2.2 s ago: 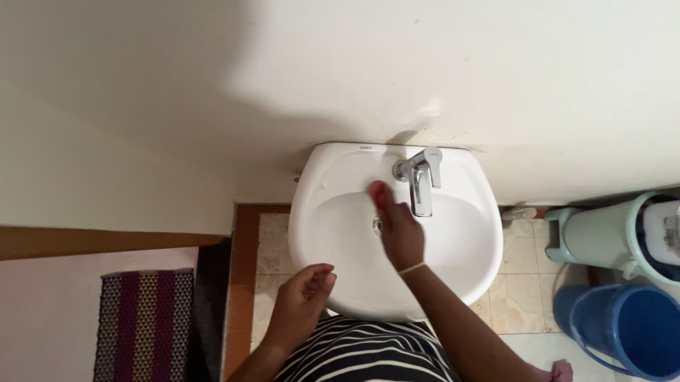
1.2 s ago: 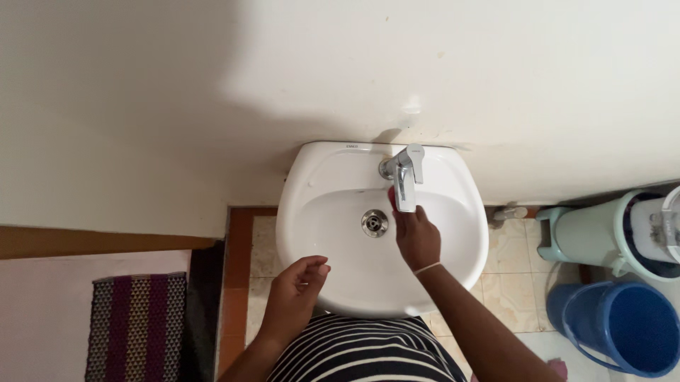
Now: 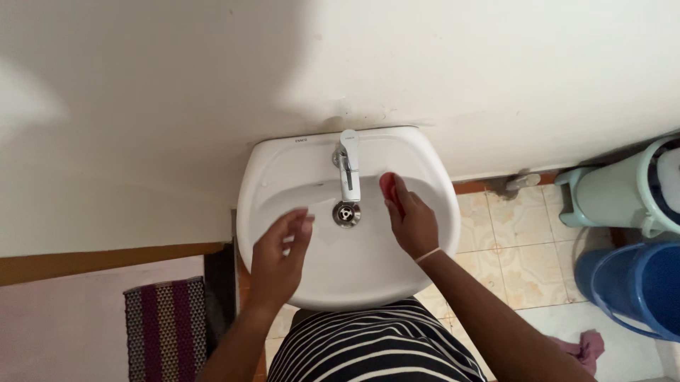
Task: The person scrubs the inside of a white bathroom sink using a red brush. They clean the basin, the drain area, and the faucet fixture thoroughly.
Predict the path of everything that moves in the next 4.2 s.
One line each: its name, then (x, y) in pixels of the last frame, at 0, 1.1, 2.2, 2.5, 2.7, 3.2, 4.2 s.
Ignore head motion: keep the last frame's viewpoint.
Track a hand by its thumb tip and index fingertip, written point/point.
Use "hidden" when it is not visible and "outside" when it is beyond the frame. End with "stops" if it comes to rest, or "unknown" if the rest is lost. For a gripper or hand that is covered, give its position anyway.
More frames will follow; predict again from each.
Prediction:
red scrub brush with white bristles: (392, 192) (370, 232) (371, 210) (360, 221) (354, 230) (359, 231) (377, 240)
left hand: (310, 225)/(308, 210) (341, 163)/(346, 159) (284, 258)/(307, 263) (289, 259)/(311, 264) (286, 259)/(309, 263) stops
right hand: (387, 203)/(396, 175) (380, 219)/(365, 216) (383, 215)/(386, 199) (376, 224)/(373, 212) (368, 228)/(361, 225) (361, 229)/(354, 225) (381, 219)/(373, 213)

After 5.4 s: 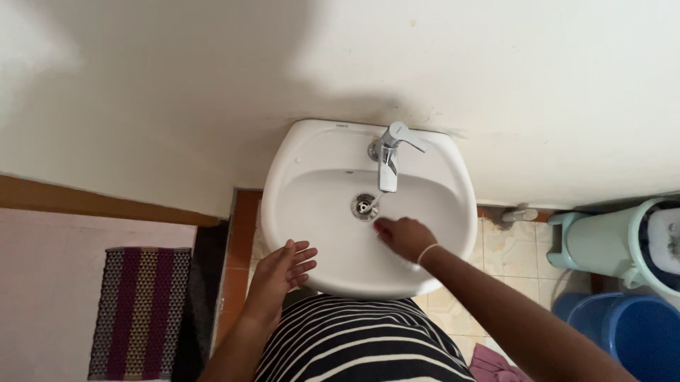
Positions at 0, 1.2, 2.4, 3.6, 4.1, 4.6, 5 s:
red scrub brush with white bristles: (385, 229) (329, 230) (367, 227) (391, 214) (364, 215) (356, 187) (349, 188)
left hand: (289, 243)/(308, 247) (275, 249)/(292, 249) (278, 234)/(295, 237) (293, 247)/(308, 247) (303, 243)/(316, 241) stops
right hand: (377, 237)/(376, 231) (327, 240)/(321, 222) (359, 234)/(360, 221) (385, 220)/(387, 210) (358, 226)/(371, 210) (371, 194)/(361, 194) (362, 195)/(356, 189)

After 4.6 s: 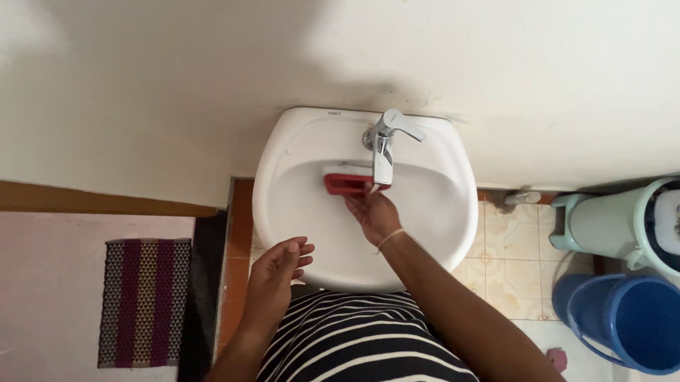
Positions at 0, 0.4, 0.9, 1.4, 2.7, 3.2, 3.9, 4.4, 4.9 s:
red scrub brush with white bristles: (355, 180) (348, 182) (378, 189) (392, 197) (375, 206) (378, 212) (375, 215) (372, 211) (363, 203)
right hand: (370, 188)/(360, 188) (361, 189)/(355, 183) (389, 199)/(389, 185) (401, 201)/(404, 185) (370, 212)/(374, 204) (375, 221)/(381, 214) (371, 228)/(372, 210) (367, 222)/(367, 204) (361, 215)/(363, 199)

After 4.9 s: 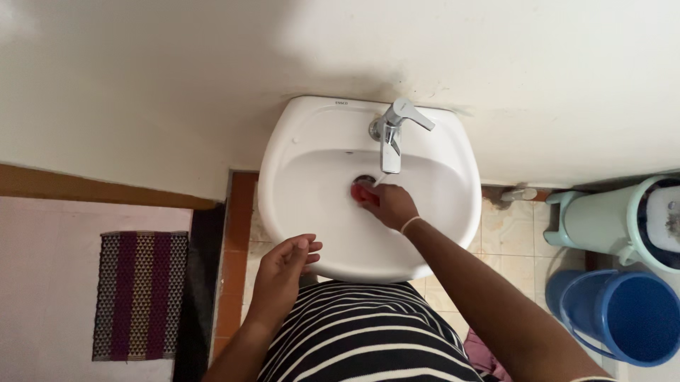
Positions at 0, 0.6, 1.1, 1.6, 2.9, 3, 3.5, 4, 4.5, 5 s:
red scrub brush with white bristles: (367, 194) (365, 193) (363, 194) (370, 208) (406, 181) (393, 186) (334, 207) (385, 207) (352, 173) (351, 167)
right hand: (365, 206)/(366, 190) (363, 203)/(372, 197) (361, 204)/(361, 193) (363, 211)/(361, 204) (397, 184)/(406, 169) (386, 183)/(396, 173) (325, 197)/(333, 188) (379, 214)/(381, 202) (352, 181)/(359, 169) (351, 181)/(354, 172)

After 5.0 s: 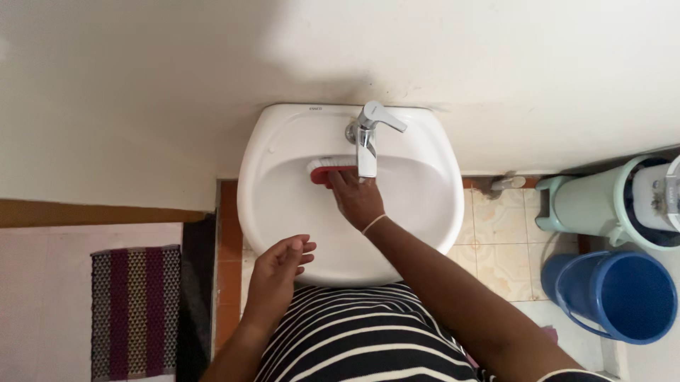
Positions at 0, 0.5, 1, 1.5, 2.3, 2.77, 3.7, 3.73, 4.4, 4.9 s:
red scrub brush with white bristles: (335, 172) (336, 174) (328, 203) (361, 213) (374, 202) (326, 225) (384, 216) (378, 225) (320, 223) (398, 199)
left hand: (297, 240)/(310, 238) (282, 249)/(296, 245) (281, 248)/(297, 245) (289, 242)/(302, 240) (298, 240)/(311, 237) (305, 243)/(318, 239) (277, 240)/(292, 239) (277, 240)/(292, 239) (268, 243)/(285, 241) (274, 242)/(288, 240)
right hand: (335, 186)/(338, 177) (343, 184)/(341, 172) (321, 198)/(320, 195) (362, 213)/(366, 208) (368, 213)/(380, 206) (332, 230)/(329, 213) (392, 221)/(382, 208) (386, 227)/(376, 213) (324, 234)/(320, 215) (404, 207)/(394, 188)

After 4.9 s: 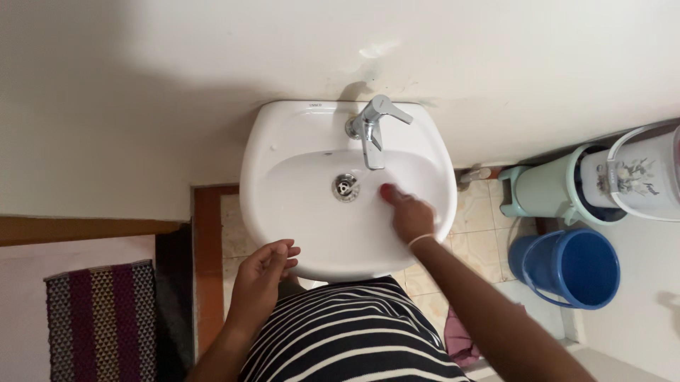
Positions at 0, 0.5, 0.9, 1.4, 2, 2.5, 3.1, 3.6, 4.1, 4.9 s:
red scrub brush with white bristles: (393, 196) (406, 173) (376, 215) (362, 216) (391, 177) (340, 199) (302, 219) (318, 186) (314, 193) (363, 177)
left hand: (282, 246)/(293, 244) (306, 242)/(314, 239) (315, 241)/(322, 239) (311, 243)/(320, 239) (309, 242)/(318, 238) (295, 246)/(306, 242) (278, 248)/(289, 242) (267, 245)/(280, 240) (263, 244)/(276, 240) (262, 243)/(275, 239)
right hand: (399, 203)/(387, 186) (411, 184)/(397, 168) (381, 217)/(365, 209) (365, 225)/(354, 209) (387, 183)/(378, 179) (344, 212)/(337, 194) (313, 227)/(306, 201) (312, 199)/(317, 180) (305, 203)/(323, 188) (356, 202)/(356, 190)

